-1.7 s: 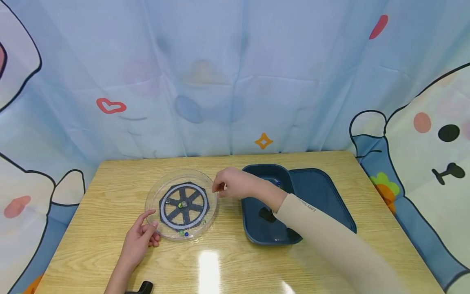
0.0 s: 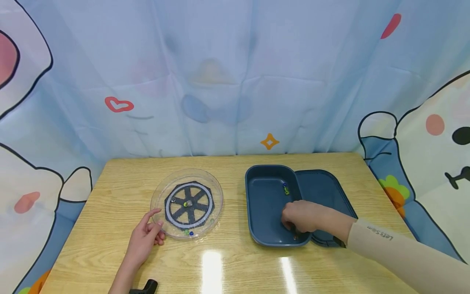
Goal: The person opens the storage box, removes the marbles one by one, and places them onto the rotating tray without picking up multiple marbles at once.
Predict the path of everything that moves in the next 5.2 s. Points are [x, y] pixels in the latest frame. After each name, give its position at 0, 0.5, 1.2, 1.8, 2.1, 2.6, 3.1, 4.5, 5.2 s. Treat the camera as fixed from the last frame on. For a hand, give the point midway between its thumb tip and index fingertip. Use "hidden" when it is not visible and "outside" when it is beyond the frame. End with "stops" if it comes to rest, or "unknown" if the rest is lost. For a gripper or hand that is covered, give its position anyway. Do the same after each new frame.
clear marble with yellowish swirl: hidden hidden [259, 205] [219, 201] [208, 203] [208, 212] hidden [175, 202] [175, 202]
right hand: [306, 226] [302, 223] [271, 206] [232, 201] [222, 203] [222, 205] [231, 196] [301, 227] [306, 226]

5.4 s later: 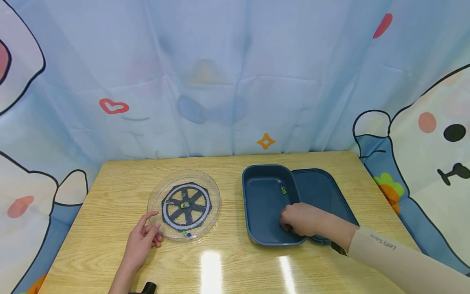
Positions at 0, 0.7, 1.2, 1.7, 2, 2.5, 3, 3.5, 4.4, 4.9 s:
orange glass marble: hidden [272, 223] [244, 203] [218, 198] [208, 198] [187, 232] stops
right hand: [303, 225] [287, 220] [256, 203] [228, 197] [218, 197] [217, 195] [242, 181] [278, 179] [291, 190] [290, 192]

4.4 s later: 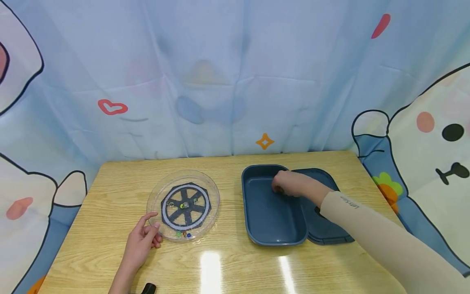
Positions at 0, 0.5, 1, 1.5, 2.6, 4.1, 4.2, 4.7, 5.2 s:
yellow-green glass marble: hidden hidden [268, 200] [259, 209] [240, 198] [193, 182] stops
right hand: [291, 189] [290, 192] [283, 194] [270, 209] [253, 197] [251, 182] [260, 180] [290, 188] [293, 194]

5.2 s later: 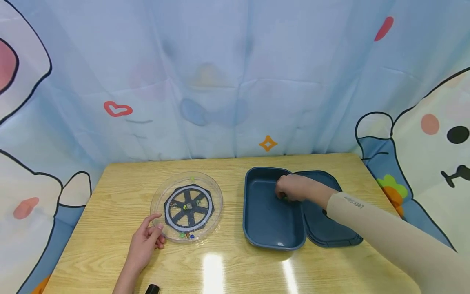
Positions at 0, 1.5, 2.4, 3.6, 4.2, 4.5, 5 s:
green glass marble: [283, 198] [230, 188] [212, 204] [186, 228] stops
right hand: [296, 196] [244, 188] [226, 203] [289, 180] [297, 196] [299, 194] [286, 194]

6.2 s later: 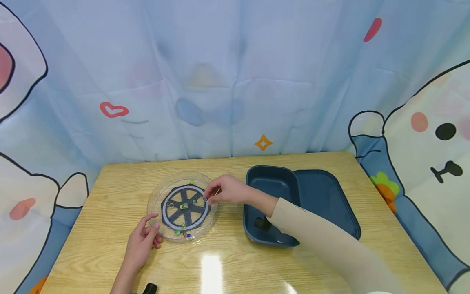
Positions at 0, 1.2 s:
blue glass marble: [206, 200] [187, 235]
right hand: [220, 199] [237, 185]

